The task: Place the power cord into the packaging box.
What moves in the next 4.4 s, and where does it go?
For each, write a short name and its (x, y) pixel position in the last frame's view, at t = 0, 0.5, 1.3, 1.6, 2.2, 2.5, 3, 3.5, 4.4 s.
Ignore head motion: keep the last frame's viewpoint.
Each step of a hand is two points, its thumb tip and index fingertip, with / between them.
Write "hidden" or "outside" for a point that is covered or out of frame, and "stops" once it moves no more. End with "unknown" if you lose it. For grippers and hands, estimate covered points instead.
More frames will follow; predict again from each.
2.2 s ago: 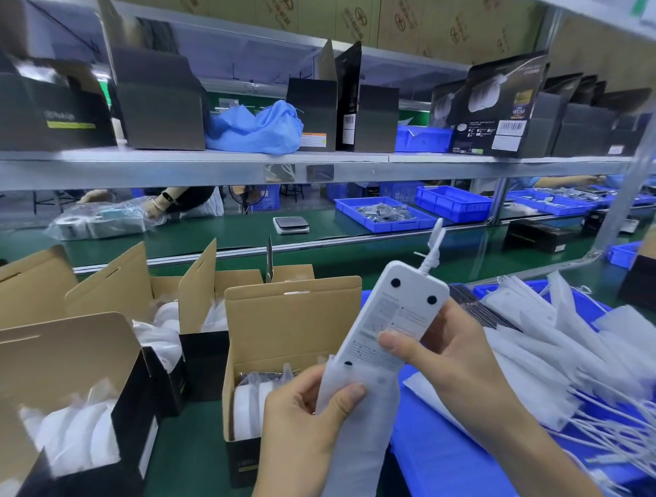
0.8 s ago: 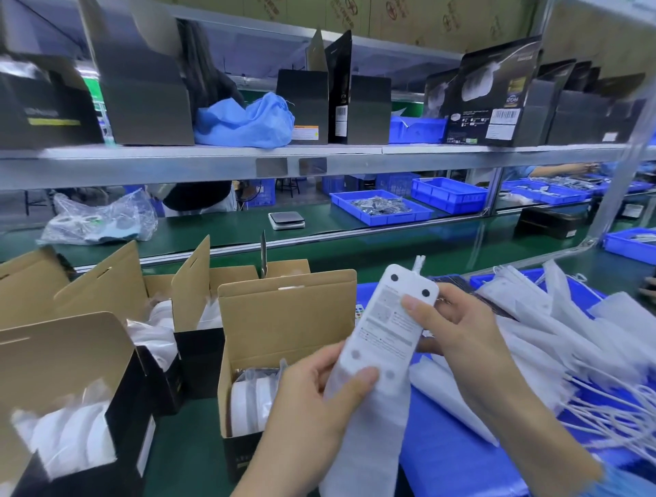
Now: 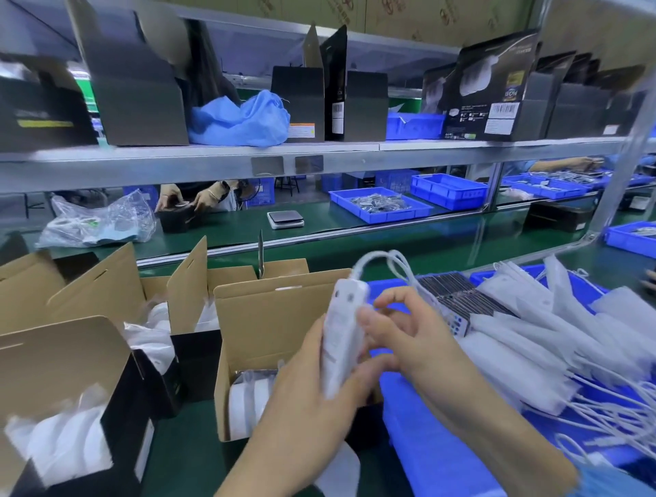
white corded charging base in a foam sleeve: (342, 354) (314, 383) (302, 405) (315, 422) (360, 429) (437, 397) (357, 448) (305, 378) (306, 407)
left hand: (388, 364)/(367, 314) (320, 340)/(349, 390) (328, 399)/(309, 324) (336, 355)/(313, 342) (346, 366)/(355, 354) (394, 401)/(372, 347) (371, 392)/(368, 360) (273, 291)/(303, 314) (270, 359)/(251, 293)
right hand: (353, 321)/(368, 313) (321, 414)/(335, 400) (320, 439)/(344, 380) (327, 441)/(339, 398) (360, 399)/(395, 382) (367, 355)/(415, 359) (357, 374)/(390, 379) (316, 411)/(305, 349) (351, 386)/(317, 386)

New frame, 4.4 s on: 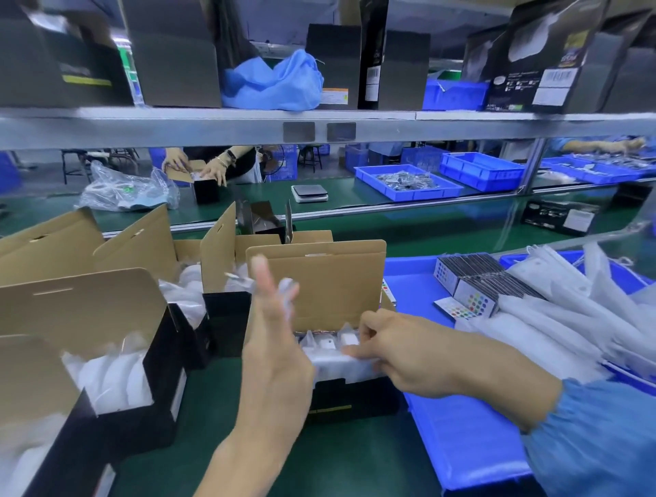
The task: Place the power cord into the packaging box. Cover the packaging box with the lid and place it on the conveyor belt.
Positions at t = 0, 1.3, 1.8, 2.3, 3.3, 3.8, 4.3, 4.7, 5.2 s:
black cardboard puck light box: (326, 348) (320, 356) (322, 357) (321, 352) (322, 359) (326, 373) (324, 379) stops
left hand: (298, 320)/(284, 253) (293, 361)/(256, 317) (322, 353)/(308, 361) (325, 341)/(271, 258) (294, 338)/(270, 292) (248, 349)/(278, 345) (283, 401)/(289, 346) (289, 399)/(297, 355) (312, 408)/(307, 358)
right hand: (374, 354)/(340, 351) (345, 355)/(377, 285) (345, 354)/(347, 313) (346, 361)/(331, 354) (366, 338)/(355, 326) (369, 354)/(360, 323) (375, 354)/(360, 319) (370, 377)/(356, 335) (375, 368)/(350, 336)

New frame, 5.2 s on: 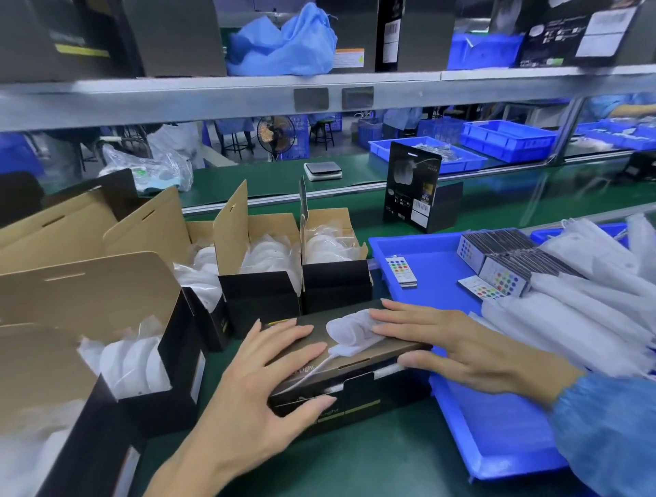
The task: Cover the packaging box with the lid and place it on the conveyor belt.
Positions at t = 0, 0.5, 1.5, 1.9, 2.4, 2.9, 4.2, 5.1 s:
black cardboard puck light box: (343, 367) (348, 363) (352, 362) (349, 364) (349, 362) (347, 359) (349, 357) (340, 354)
left hand: (334, 396)/(327, 343) (337, 389)/(323, 333) (324, 382)/(322, 354) (337, 397)/(330, 358) (334, 383)/(328, 355) (327, 380)/(327, 358) (316, 364)/(318, 342) (325, 389)/(322, 367)
right hand: (399, 353)/(372, 319) (401, 355)/(370, 310) (407, 365)/(379, 322) (397, 348)/(376, 321) (398, 352)/(376, 324) (401, 356)/(375, 321) (409, 354)/(393, 331) (406, 367)/(393, 348)

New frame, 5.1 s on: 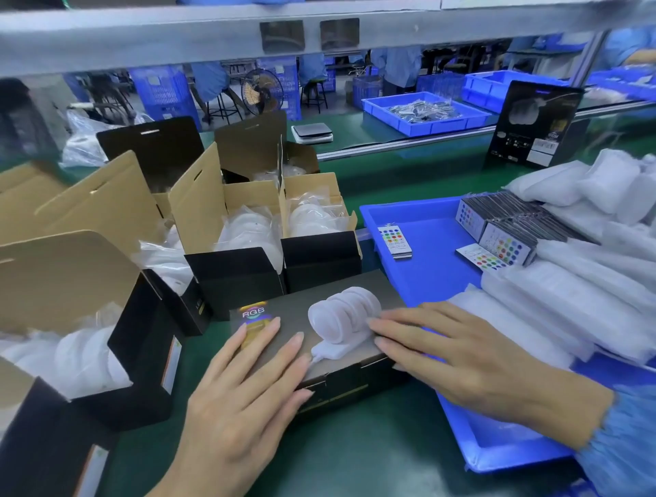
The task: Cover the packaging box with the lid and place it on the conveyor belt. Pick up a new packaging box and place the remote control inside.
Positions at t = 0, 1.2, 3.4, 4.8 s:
black cardboard puck light box: (323, 338) (330, 326) hidden hidden
left hand: (306, 379)/(304, 354) (312, 376)/(316, 326) unknown
right hand: (397, 350)/(383, 330) (349, 345)/(348, 352) unknown

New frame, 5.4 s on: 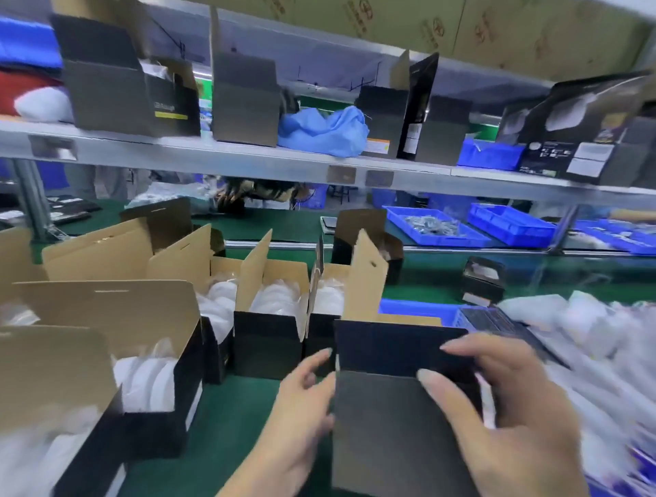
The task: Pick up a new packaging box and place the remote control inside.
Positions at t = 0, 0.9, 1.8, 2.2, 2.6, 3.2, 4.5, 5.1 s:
black cardboard puck light box: (402, 395) (333, 395) (341, 393) (340, 396) (328, 388) (331, 392) (331, 386) (329, 386)
white remote controls with colored buttons: (401, 337) (401, 337) (449, 250) (302, 346) (294, 357) (299, 363) (323, 361) (326, 362)
left hand: (354, 383)/(355, 369) (277, 348)/(273, 312) (285, 369)/(281, 332) (273, 367)/(278, 332) (266, 369)/(266, 328) (268, 368)/(266, 329) (268, 369)/(268, 334) (263, 364)/(264, 331)
right hand: (403, 376)/(434, 339) (427, 344)/(420, 334) (440, 260)/(446, 244) (328, 346)/(302, 331) (310, 349)/(291, 338) (312, 354)/(308, 355) (369, 354)/(359, 362) (277, 400)/(266, 382)

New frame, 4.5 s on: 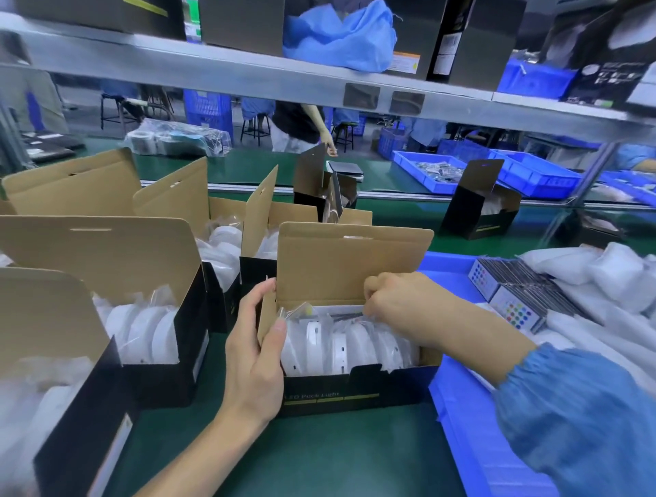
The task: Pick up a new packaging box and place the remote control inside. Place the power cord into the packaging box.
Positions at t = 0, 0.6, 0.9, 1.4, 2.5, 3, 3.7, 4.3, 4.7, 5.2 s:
white remote controls with colored buttons: (336, 310) (341, 312) (344, 313) (349, 315) stops
white corded charging base in a foam sleeve: hidden (580, 380) (580, 380) (580, 380) (544, 366) (523, 364) (395, 325) (376, 358) (367, 372) (369, 379)
left hand: (280, 319)/(278, 282) (275, 314)/(274, 278) (276, 316)/(276, 279) (279, 318)/(279, 280) (277, 317)/(276, 280) (278, 317)/(276, 280) (282, 315)/(280, 280) (285, 317)/(281, 283) (285, 319)/(281, 285) (302, 323)/(290, 282)
right hand: (389, 305)/(377, 313) (290, 351)/(277, 332) (288, 354)/(280, 321) (491, 325)/(485, 306) (533, 369)/(493, 349) (549, 381)/(495, 349) (367, 323)/(383, 298) (363, 349)/(366, 339) (370, 375)/(384, 357) (374, 373)/(379, 369)

